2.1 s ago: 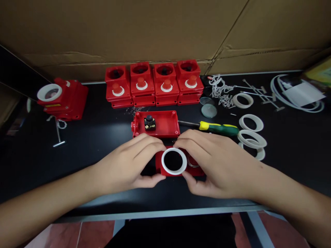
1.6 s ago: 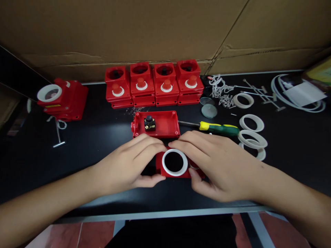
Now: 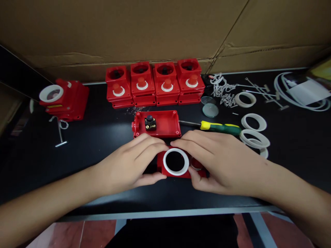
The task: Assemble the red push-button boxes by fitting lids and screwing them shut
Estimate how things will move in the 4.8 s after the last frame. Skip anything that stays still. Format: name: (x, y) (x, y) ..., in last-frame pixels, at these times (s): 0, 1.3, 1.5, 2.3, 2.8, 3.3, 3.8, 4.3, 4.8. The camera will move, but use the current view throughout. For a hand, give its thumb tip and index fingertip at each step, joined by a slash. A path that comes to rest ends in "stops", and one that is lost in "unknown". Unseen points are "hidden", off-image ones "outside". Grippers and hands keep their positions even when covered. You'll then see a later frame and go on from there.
right hand: (191, 162)/(172, 151) (191, 168)/(171, 152) (191, 167)/(176, 156) (191, 164)/(173, 153) (190, 165)/(174, 153) (186, 166)/(177, 154) (189, 168)/(175, 155) (180, 171)/(177, 154) (176, 173)/(180, 156)

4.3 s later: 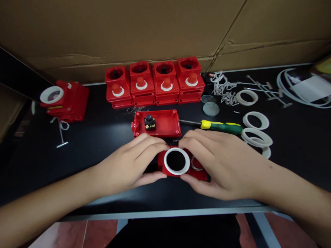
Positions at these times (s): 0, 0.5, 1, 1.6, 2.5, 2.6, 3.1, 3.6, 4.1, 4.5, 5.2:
left hand: (168, 174)/(169, 152) (168, 174)/(169, 153) (167, 174)/(169, 153) (168, 175)/(170, 154) (167, 176)/(171, 155) (168, 176)/(171, 155) (167, 176)/(169, 155) (169, 179)/(168, 155) (170, 181)/(169, 154) (170, 182)/(168, 155) (170, 185)/(168, 157)
right hand: (180, 170)/(177, 154) (176, 173)/(180, 156) (175, 173)/(179, 155) (182, 168)/(175, 155) (184, 170)/(175, 157) (184, 170)/(174, 155) (180, 169)/(175, 154) (190, 170)/(174, 157) (185, 172)/(174, 158) (179, 173)/(176, 158) (181, 175)/(175, 161)

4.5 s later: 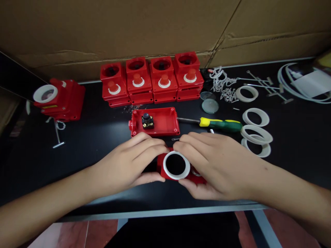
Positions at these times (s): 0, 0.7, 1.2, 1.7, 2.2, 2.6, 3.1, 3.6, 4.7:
left hand: (168, 182)/(166, 154) (168, 185)/(166, 156) (168, 184)/(167, 156) (169, 185)/(166, 157) (169, 186)/(165, 158) (169, 189)/(155, 169) (161, 173)/(155, 166) stops
right hand: (177, 172)/(174, 158) (179, 175)/(173, 161) (173, 177)/(175, 158) (170, 187)/(176, 160) (172, 180)/(170, 158) (169, 190)/(178, 163) (201, 116)/(197, 126) (213, 91)/(204, 85) (223, 79)/(219, 81)

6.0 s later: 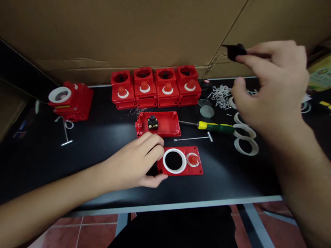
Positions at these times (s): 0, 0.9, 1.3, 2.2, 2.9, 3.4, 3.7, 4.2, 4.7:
black plate with round red label: (234, 52) (152, 121) stops
clear glass disc: (205, 104) (205, 104) (205, 104) (205, 104) (205, 104) (206, 106) (206, 106) (214, 94) (181, 110)
left hand: (163, 171)/(158, 164) (165, 170)/(158, 164) (166, 169)/(159, 162) (165, 169)/(159, 162) (164, 169)/(159, 162) (163, 170)/(159, 163) (164, 169)/(159, 163) (141, 145)/(131, 142) (135, 126)/(130, 115)
right hand: (232, 79)/(224, 62) (179, 128)/(160, 120) (177, 132)/(156, 122) (176, 127)/(153, 118) (167, 131)/(148, 127) (200, 110)/(197, 106) (200, 109)/(199, 108) (206, 100)/(209, 85) (185, 117)/(181, 109)

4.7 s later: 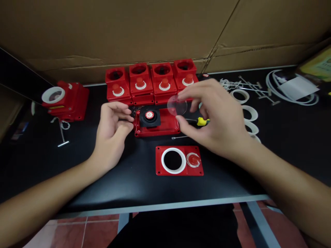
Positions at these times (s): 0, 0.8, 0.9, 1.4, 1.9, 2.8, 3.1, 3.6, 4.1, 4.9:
clear glass disc: (177, 105) (151, 116) (151, 116) (150, 118) (152, 116) (154, 115) stops
left hand: (131, 124)/(125, 113) (139, 134)/(145, 117) (140, 134)/(146, 117) (139, 132)/(147, 121) (140, 135)/(150, 120) (142, 138)/(146, 135) (142, 139)/(153, 134) (142, 138)/(151, 132) stops
right hand: (182, 113)/(177, 104) (162, 127)/(147, 119) (161, 128)/(146, 119) (165, 132)/(153, 127) (165, 126)/(154, 122) (164, 122)/(151, 115) (163, 120)/(151, 113) (163, 120)/(154, 112) (176, 121)/(168, 113) (173, 126)/(162, 119)

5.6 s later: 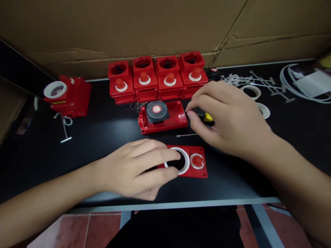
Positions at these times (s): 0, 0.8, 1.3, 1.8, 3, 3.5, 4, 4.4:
red lid with button: (183, 161) (188, 161) (169, 118) (169, 105) (164, 116) (163, 122) stops
white plastic ring: (177, 161) (172, 158) (157, 119) (157, 101) (157, 113) (155, 120) stops
black plate with round red label: (157, 112) (157, 112) (157, 112) (157, 112) (156, 114) (154, 122) stops
clear glass disc: (157, 110) (157, 110) (157, 110) (157, 110) (156, 114) (155, 121) stops
red box base with switch: (163, 118) (163, 118) (163, 118) (163, 118) (164, 124) (164, 130) stops
left hand: (159, 169)/(171, 173) (158, 166)/(163, 169) (147, 140)/(143, 134) (149, 127)/(142, 92) (149, 135)/(151, 103) (158, 142)/(155, 107) (159, 142)/(157, 108) (159, 142)/(157, 110)
right hand: (192, 111)/(189, 115) (202, 97)/(193, 95) (181, 139)/(173, 106) (180, 120)/(173, 96) (175, 136)/(172, 113) (176, 144)/(168, 111) (238, 105)/(239, 106) (241, 108)/(238, 110)

